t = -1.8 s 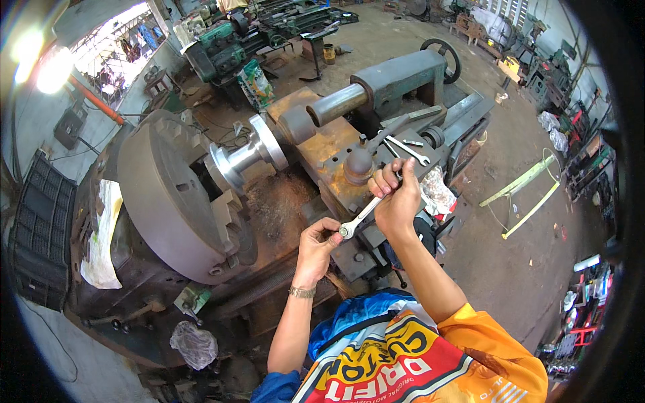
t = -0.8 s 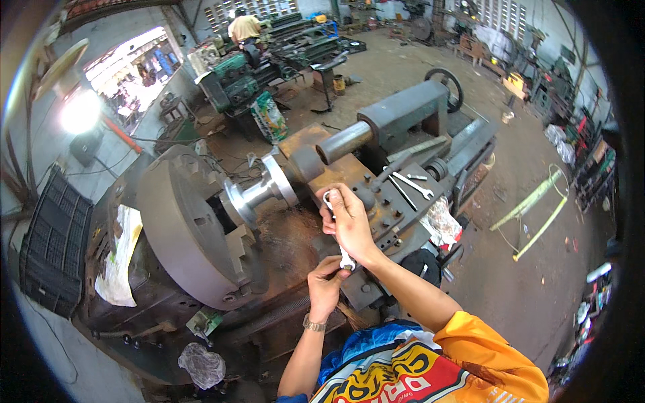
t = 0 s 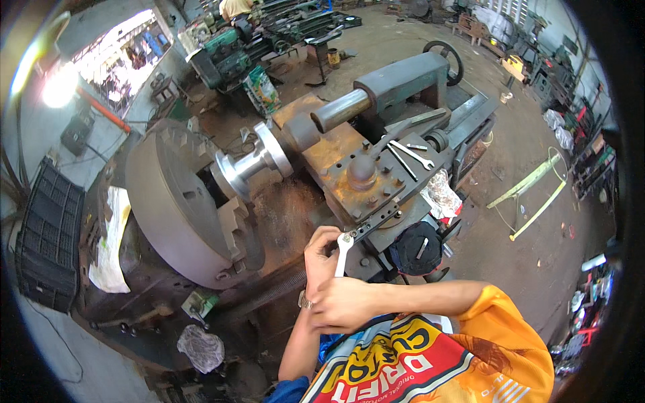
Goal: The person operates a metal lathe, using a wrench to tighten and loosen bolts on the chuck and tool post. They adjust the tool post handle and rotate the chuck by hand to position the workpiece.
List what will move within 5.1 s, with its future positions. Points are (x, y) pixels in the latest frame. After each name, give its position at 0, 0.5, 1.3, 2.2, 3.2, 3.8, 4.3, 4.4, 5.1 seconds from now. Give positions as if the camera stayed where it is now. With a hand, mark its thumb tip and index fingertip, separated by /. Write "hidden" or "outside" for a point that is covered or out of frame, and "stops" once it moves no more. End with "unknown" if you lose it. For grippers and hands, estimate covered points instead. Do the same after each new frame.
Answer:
large silver combination wrench: (340, 270) (379, 223) (373, 208) (384, 221) (378, 219) (379, 214) (341, 201) (333, 203) (328, 193)
right hand: (320, 331)/(329, 316) (420, 181)/(421, 212) (396, 147)/(401, 179) (425, 172)/(424, 198) (416, 166)/(418, 191) (417, 155)/(415, 178) (330, 132)/(336, 166) (297, 137)/(306, 172) (321, 161)/(309, 161)

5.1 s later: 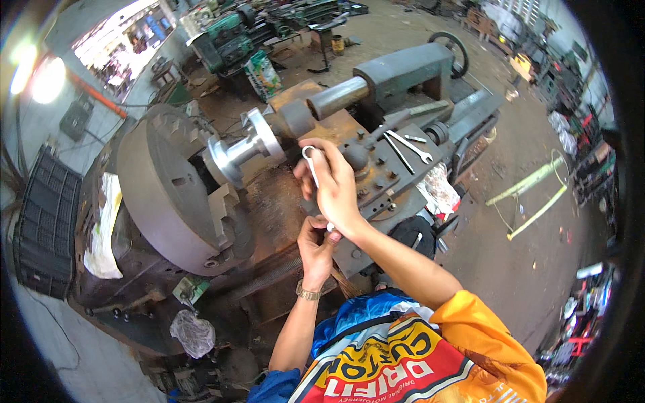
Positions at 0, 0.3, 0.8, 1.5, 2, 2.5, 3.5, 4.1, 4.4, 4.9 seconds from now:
large silver combination wrench: (317, 183) (300, 191) (341, 265) (308, 193) (334, 179) (370, 207) (340, 192) (316, 263) (364, 250) (358, 233)
left hand: (340, 230)/(325, 228) (345, 231)/(328, 225) (345, 239)/(339, 223) (345, 238)/(325, 217) (346, 241)/(335, 215) (345, 240)/(336, 216) (341, 237)/(330, 227) (344, 247)/(326, 221) (344, 245)/(333, 227) (344, 233)/(326, 222)
right hand: (312, 150)/(300, 149) (289, 169)/(279, 166) (344, 318)/(329, 306) (289, 166)/(281, 161) (327, 146)/(327, 124) (400, 177)/(408, 165) (337, 156)/(334, 140) (286, 319)/(299, 301) (385, 286)/(399, 286) (258, 172)/(271, 189)

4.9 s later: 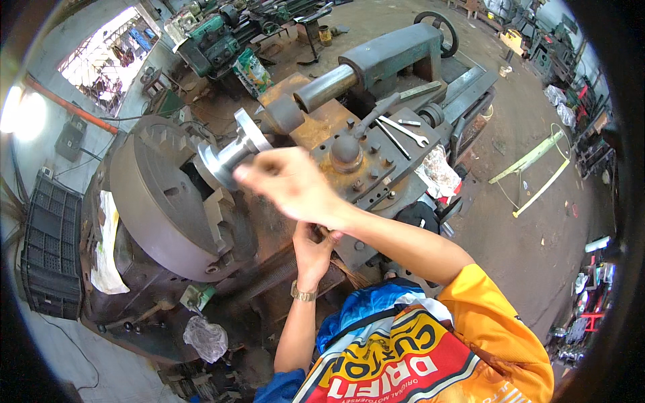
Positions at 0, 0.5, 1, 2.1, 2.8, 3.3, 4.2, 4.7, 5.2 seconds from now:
large silver combination wrench: (352, 229) (337, 205) (396, 211) (363, 252) (352, 190) (308, 259) (303, 209) (358, 248) (315, 188)
left hand: (342, 227)/(324, 218) (335, 232)/(334, 218) (336, 231)/(328, 220) (333, 237)/(331, 221) (343, 232)/(332, 215) (349, 241)/(335, 220) (348, 227)/(335, 221) (337, 236)/(330, 225) (350, 229)/(334, 219)
right hand: (244, 176)/(260, 191) (348, 178)/(315, 171) (444, 166)/(424, 159) (392, 280)/(398, 288) (355, 123)/(364, 151) (254, 314)/(264, 302) (235, 179)/(243, 181) (371, 302)/(393, 296) (269, 136)/(280, 150)

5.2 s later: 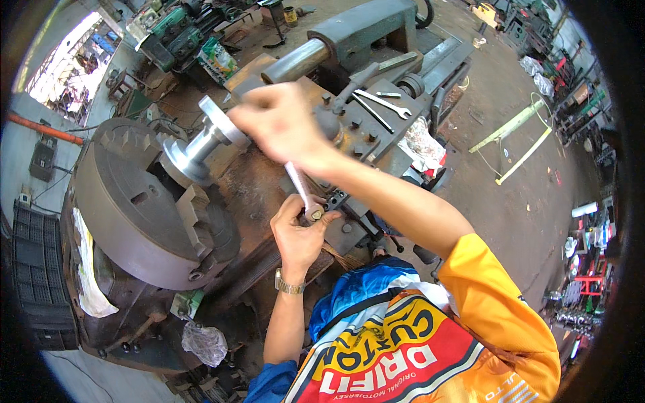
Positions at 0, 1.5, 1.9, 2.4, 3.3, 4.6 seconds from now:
large silver combination wrench: (294, 174) (302, 168) (316, 253) (280, 178) hidden (331, 175)
left hand: (336, 214)/(318, 205) (331, 213)/(314, 199) (323, 220)/(318, 207) (325, 221)/(306, 204) (330, 216)/(316, 207) (334, 222)/(313, 212)
right hand: (236, 121)/(251, 135) (270, 102)/(283, 120) (303, 337)/(313, 325) (222, 133)/(241, 143) (194, 181)/(207, 178) (322, 139)/(364, 150)

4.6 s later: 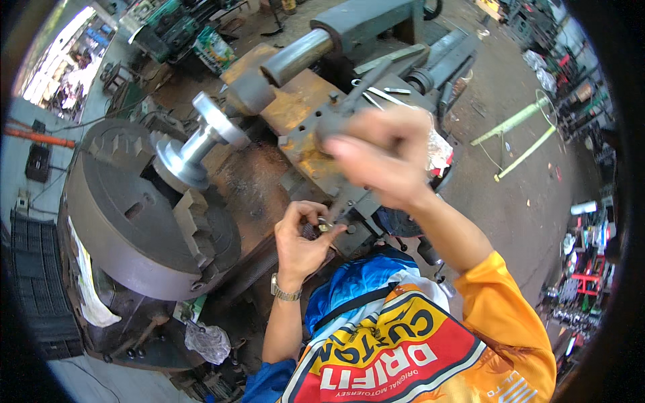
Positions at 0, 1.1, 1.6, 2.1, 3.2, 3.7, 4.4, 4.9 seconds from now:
large silver combination wrench: (346, 196) (478, 234) (476, 258) (455, 261) hidden hidden (395, 274) (371, 276)
left hand: (340, 228)/(319, 219) (294, 243)/(295, 222) (300, 252)/(320, 223) (322, 265)/(320, 229) (343, 264)/(340, 220) (350, 268)/(349, 216) (362, 273)/(378, 274) (359, 246)/(365, 249)
right hand: (337, 156)/(382, 167) (521, 157)/(519, 184) (508, 199)/(507, 221) (488, 207)/(489, 229) (342, 221)/(350, 210) (340, 215)/(355, 211) (473, 247)/(465, 253) (375, 294)/(365, 291)

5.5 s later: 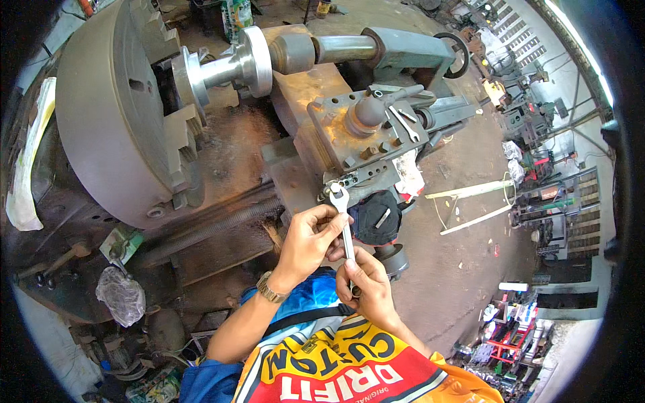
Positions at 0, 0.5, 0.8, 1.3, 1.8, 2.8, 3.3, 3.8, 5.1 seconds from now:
large silver combination wrench: (347, 238) (349, 230) (372, 196) (333, 136) (280, 189) (357, 145) (329, 177) (300, 209) (375, 176)
left hand: (347, 217)/(351, 225) (346, 211)/(347, 218) (332, 210)/(331, 205) (333, 195)/(327, 187) (332, 198)/(328, 186) (339, 199)/(330, 184) (333, 199)/(328, 185) (338, 204)/(327, 194) (335, 197)/(330, 182)
right hand: (349, 260)/(333, 260) (355, 252)/(338, 253) (411, 197)/(401, 197) (322, 92)/(323, 88) (233, 209)/(229, 180) (381, 57)/(394, 95) (274, 173)/(332, 175) (230, 274)/(235, 263) (437, 138)/(435, 166)

